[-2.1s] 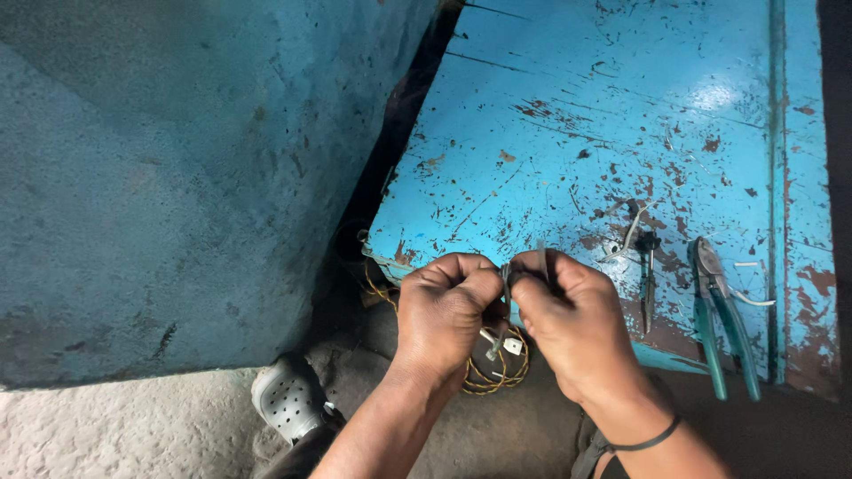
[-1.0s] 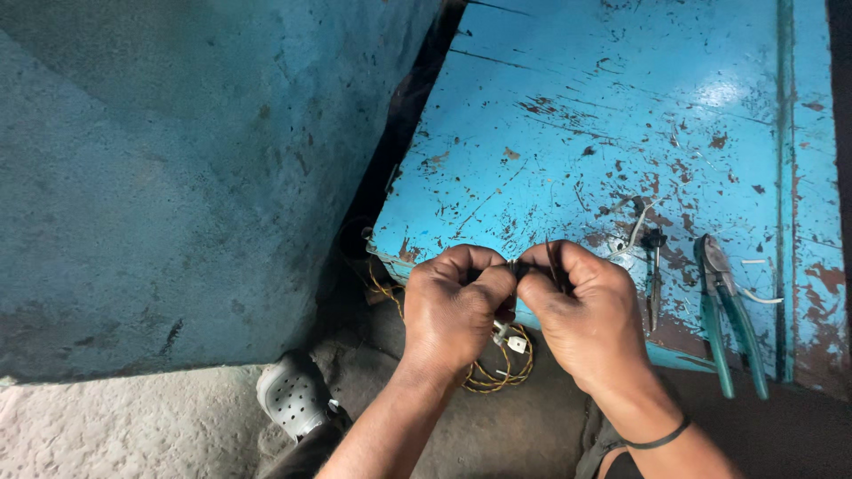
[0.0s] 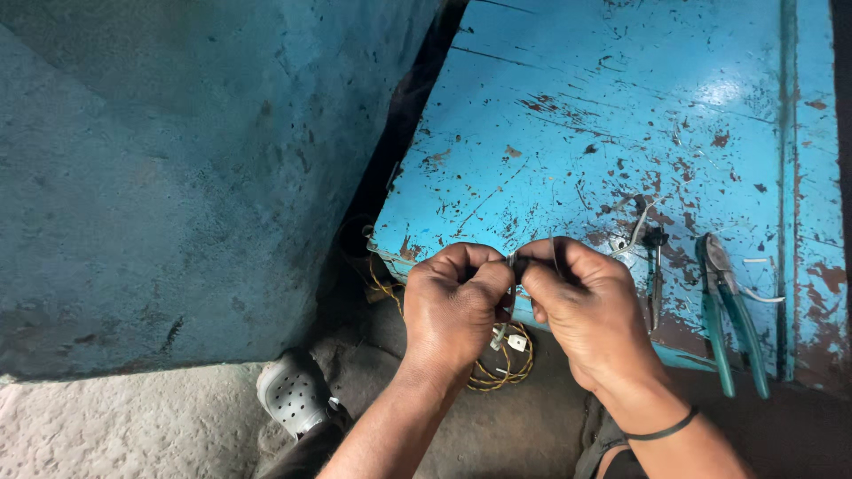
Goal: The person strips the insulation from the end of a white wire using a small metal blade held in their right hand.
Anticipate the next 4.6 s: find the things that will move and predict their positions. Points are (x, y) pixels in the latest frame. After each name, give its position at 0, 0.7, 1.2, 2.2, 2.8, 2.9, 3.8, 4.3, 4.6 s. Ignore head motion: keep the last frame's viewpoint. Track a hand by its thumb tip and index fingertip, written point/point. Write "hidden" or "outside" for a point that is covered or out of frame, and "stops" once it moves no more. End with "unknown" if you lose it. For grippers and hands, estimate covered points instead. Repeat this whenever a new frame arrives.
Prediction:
white insulated wire: (513, 269) (525, 276) (519, 279) (534, 250) (534, 248) (533, 248) (534, 259) (537, 255) (542, 266)
small flat metal blade: (555, 258) (572, 253) (568, 259) (581, 244) (582, 243) (584, 243) (569, 245) (584, 240) (590, 246)
left hand: (502, 268)/(507, 274) (513, 263)/(516, 271) (507, 258)/(516, 270) (518, 261)/(527, 273) (518, 258)/(527, 270) (518, 260)/(528, 269) (525, 269)/(526, 280) (527, 262)/(515, 268) (521, 270)/(523, 265)
right hand: (525, 270)/(517, 264) (539, 266)/(536, 266) (531, 271)/(529, 269) (555, 258)/(554, 266) (564, 241)/(563, 256) (562, 245)/(556, 260) (550, 262)/(549, 270) (565, 256)/(560, 264) (576, 269)/(562, 276)

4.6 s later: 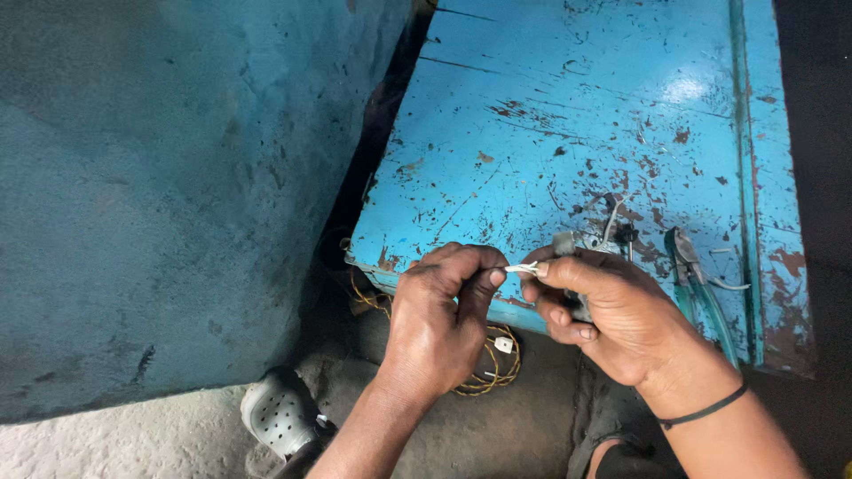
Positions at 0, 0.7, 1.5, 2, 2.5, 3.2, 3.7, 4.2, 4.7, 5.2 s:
white insulated wire: (518, 269) (514, 261) (521, 277) (522, 270) (514, 286) (515, 262) (509, 271) (509, 267) (509, 272) (510, 278)
small flat metal blade: (564, 246) (554, 247) (561, 248) (556, 248) (550, 261) (561, 244) (551, 253) stops
left hand: (497, 273)/(498, 268) (495, 267)/(494, 269) (505, 280)/(506, 285) (503, 280)/(503, 284) (504, 296)/(501, 293) (505, 268)/(503, 280) (503, 255)/(502, 273) (496, 256)/(505, 267) (496, 261)/(505, 271) (497, 265)/(506, 276)
right hand: (552, 269)/(539, 277) (540, 266)/(534, 277) (551, 267)/(535, 284) (546, 268)/(535, 276) (526, 277)/(513, 289) (535, 260)/(527, 265) (518, 265)/(513, 274) (521, 262)/(514, 269) (520, 270)/(513, 270) (517, 272)/(509, 278)

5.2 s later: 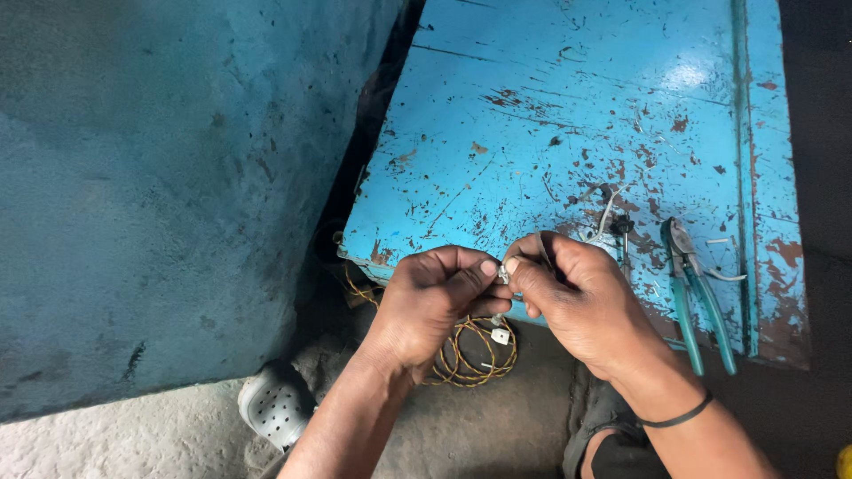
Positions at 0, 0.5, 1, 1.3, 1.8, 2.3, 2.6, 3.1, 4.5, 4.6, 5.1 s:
white insulated wire: (503, 274) (497, 259) (501, 262) (506, 271) (502, 264) (504, 274) (506, 277) (517, 289) (496, 233) (490, 232) (481, 249)
small flat metal blade: (545, 253) (543, 250) (557, 260) (555, 261) (557, 257) (555, 266) (552, 267) (557, 264) (545, 247) (536, 249) (527, 248)
left hand: (490, 261)/(499, 272) (472, 243)/(487, 252) (475, 254)/(489, 265) (484, 264)/(494, 271) (485, 264)/(489, 271) (498, 283)/(501, 276) (496, 280)/(490, 280) (505, 269)/(496, 272) (482, 223)/(502, 239) (467, 238)/(496, 246) (469, 228)/(481, 255)
right hand: (511, 267)/(502, 273) (514, 252)/(505, 267) (519, 268)/(519, 271) (520, 270)/(524, 268) (516, 268)/(511, 275) (523, 275)/(522, 270) (520, 273)/(518, 277) (513, 270)/(509, 276) (499, 247)/(497, 243) (491, 248)/(494, 244) (542, 232)/(516, 238)

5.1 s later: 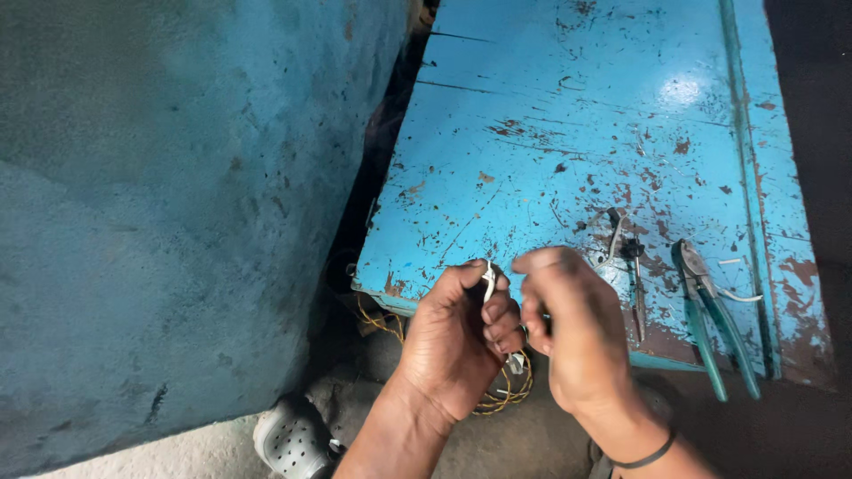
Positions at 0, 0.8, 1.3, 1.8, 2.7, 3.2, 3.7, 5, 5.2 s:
white insulated wire: (489, 282) (489, 297) (489, 282) (485, 274) (477, 293) (480, 289) (510, 295) (518, 307) (522, 305)
small flat metal blade: (533, 280) (517, 280) (513, 286) (497, 284) (514, 286) (515, 298) (554, 289) (554, 286) (562, 287)
left hand: (476, 262)/(489, 289) (473, 264)/(486, 281) (473, 270)/(479, 271) (469, 261)/(478, 263) (455, 262)/(478, 265) (455, 267)/(469, 282) (479, 268)/(491, 298) (496, 301)/(502, 311) (503, 300)/(506, 308)
right hand: (548, 263)/(522, 269) (516, 294)/(518, 280) (487, 307)/(521, 282) (483, 296)/(513, 296) (488, 295)/(503, 284) (487, 313)/(504, 311) (522, 312)/(523, 304) (524, 310)/(524, 310) (533, 313)/(532, 311)

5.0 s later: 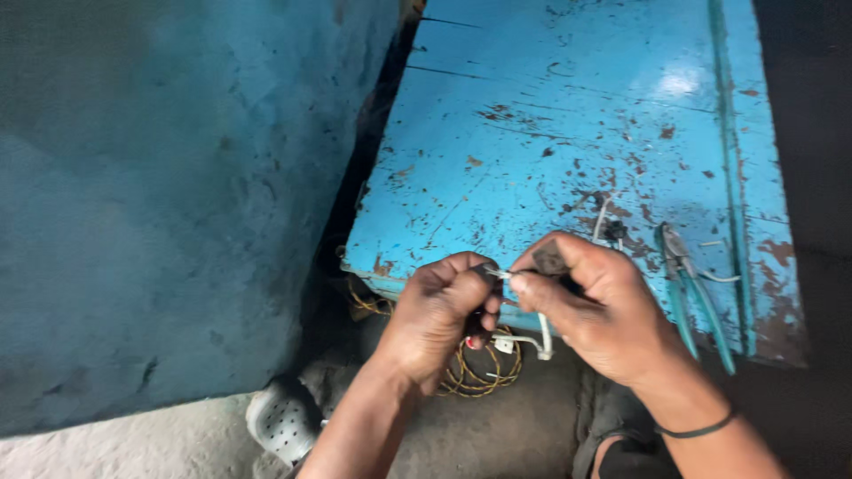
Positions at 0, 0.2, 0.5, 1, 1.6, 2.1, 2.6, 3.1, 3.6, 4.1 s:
white insulated wire: (513, 281) (516, 279) (521, 284) (521, 294) (514, 258) (514, 248) (518, 262) (519, 254) (516, 245) (515, 265)
left hand: (490, 274)/(497, 284) (497, 273)/(500, 282) (510, 285)/(513, 276) (512, 309)/(518, 300) (507, 276)/(496, 270) (507, 295)/(504, 278) (511, 277)/(504, 266) (511, 279)/(502, 273) (523, 284)/(507, 268) (507, 275)/(500, 274)
right hand: (518, 283)/(518, 283) (527, 285)/(526, 285) (530, 287)/(531, 282) (530, 288)/(524, 273) (529, 276)/(526, 262) (526, 278)/(530, 253) (531, 270)/(518, 271) (528, 274)/(522, 270) stops

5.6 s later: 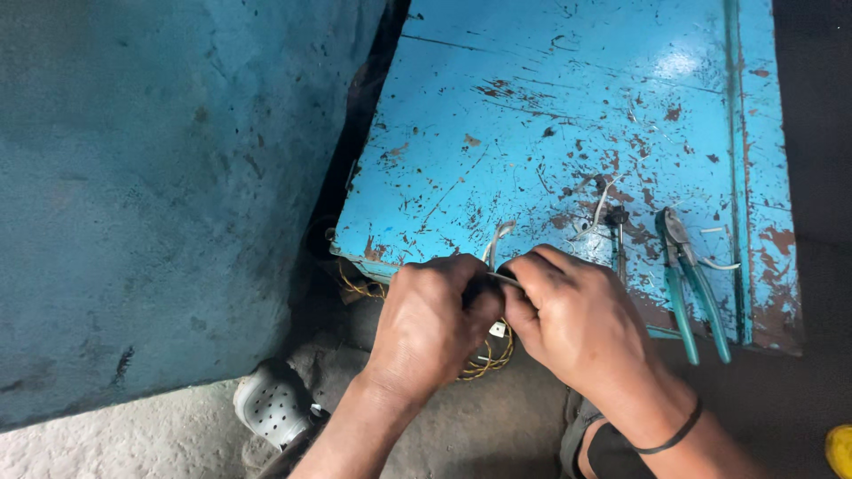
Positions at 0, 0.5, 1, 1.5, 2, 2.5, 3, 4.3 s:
white insulated wire: (491, 249) (501, 261) (510, 262) (505, 264) (504, 264) (493, 269) (503, 281) (505, 269)
small flat metal blade: (503, 278) (539, 260) (534, 270) (536, 272) (534, 265) (512, 294) (525, 289) (538, 273)
left hand: (490, 294)/(485, 279) (501, 285)/(502, 290) (507, 296)/(503, 293) (510, 306)/(505, 305) (499, 294)/(491, 285) (491, 309)/(482, 294) (494, 304)/(499, 310) (508, 305)/(510, 307)
right hand: (511, 295)/(515, 273) (519, 283)/(524, 279) (522, 286)/(563, 292) (535, 297)/(560, 299) (520, 288)/(537, 294) (503, 320)/(515, 292) (513, 307)/(533, 299) (526, 300)/(532, 292)

